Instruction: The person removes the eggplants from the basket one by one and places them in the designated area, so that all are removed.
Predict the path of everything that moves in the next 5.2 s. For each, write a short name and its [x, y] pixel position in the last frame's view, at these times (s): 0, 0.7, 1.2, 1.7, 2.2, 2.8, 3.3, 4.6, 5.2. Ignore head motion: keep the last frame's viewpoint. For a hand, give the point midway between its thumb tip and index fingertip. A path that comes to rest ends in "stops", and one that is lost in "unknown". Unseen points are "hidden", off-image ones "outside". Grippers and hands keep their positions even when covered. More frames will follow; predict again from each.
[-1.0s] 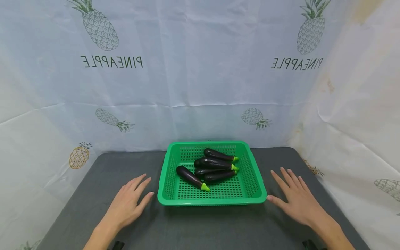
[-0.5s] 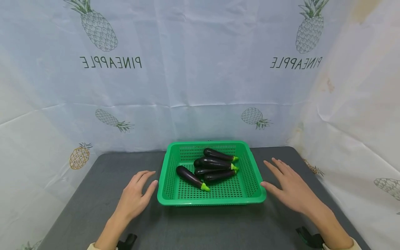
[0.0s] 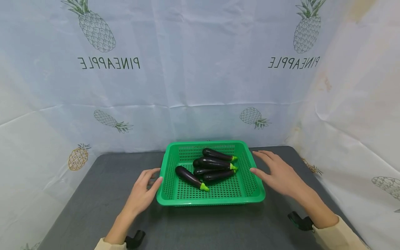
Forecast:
purple eggplant: [216, 163] [216, 163] [216, 163] [216, 163] [216, 163] [214, 163] [213, 166] [216, 154] [225, 148]
right hand: [254, 163] [232, 151] [219, 148] [211, 149] [209, 154] [208, 160] [209, 166] [212, 151] [223, 148]

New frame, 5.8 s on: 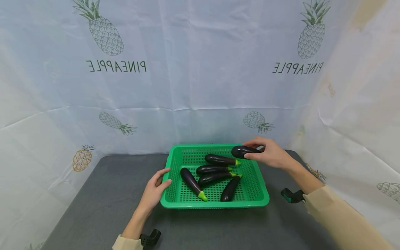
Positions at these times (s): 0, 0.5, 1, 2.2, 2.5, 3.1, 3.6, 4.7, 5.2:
purple eggplant: [247, 152] [261, 153] [270, 155] [272, 166] [272, 169] [273, 173] [273, 173] [277, 179] [277, 179]
right hand: [246, 152] [259, 153] [269, 155] [269, 167] [269, 169] [268, 173] [268, 174] [266, 164] [259, 162]

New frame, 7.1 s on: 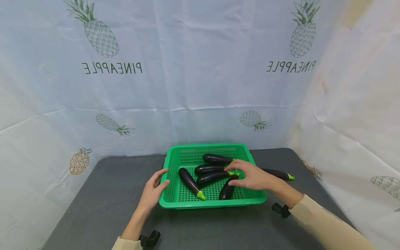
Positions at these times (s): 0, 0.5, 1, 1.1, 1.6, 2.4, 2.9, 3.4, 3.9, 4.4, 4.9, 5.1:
purple eggplant: [227, 189] [227, 189] [227, 189] [227, 189] [227, 189] [225, 190] [223, 189] [222, 189] [222, 187] [221, 184] [225, 180] [229, 177]
right hand: [227, 179] [224, 185] [224, 190] [223, 191] [222, 194] [221, 197] [219, 196] [217, 195] [216, 192] [216, 187] [220, 183] [223, 180]

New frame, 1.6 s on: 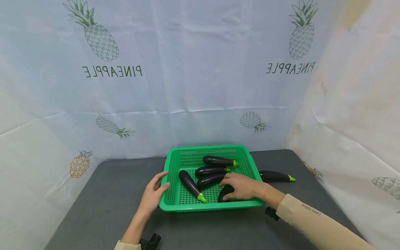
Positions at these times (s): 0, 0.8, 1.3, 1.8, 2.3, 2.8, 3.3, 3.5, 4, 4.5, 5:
purple eggplant: [227, 191] [226, 192] [223, 191] [222, 191] [222, 189] [222, 186] [226, 182] [229, 179] [241, 172] [254, 167] [264, 166]
right hand: [222, 196] [222, 199] [220, 198] [218, 197] [217, 194] [217, 189] [220, 185] [223, 182] [235, 175] [251, 169] [261, 168]

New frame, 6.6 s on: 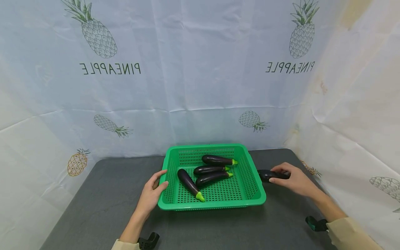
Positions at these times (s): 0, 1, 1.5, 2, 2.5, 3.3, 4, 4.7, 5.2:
purple eggplant: [276, 176] [276, 182] [277, 182] [277, 183] [277, 183] [278, 186] stops
right hand: [273, 178] [270, 185] [270, 186] [270, 186] [269, 186] [271, 175] [268, 166] [254, 162] [241, 158]

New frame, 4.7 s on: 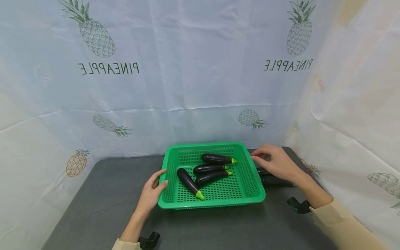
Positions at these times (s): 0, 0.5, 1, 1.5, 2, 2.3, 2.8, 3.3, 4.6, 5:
right hand: [253, 160] [240, 156] [228, 152] [218, 151] [215, 149] [213, 150] [210, 153] [210, 157] [211, 168] [210, 167]

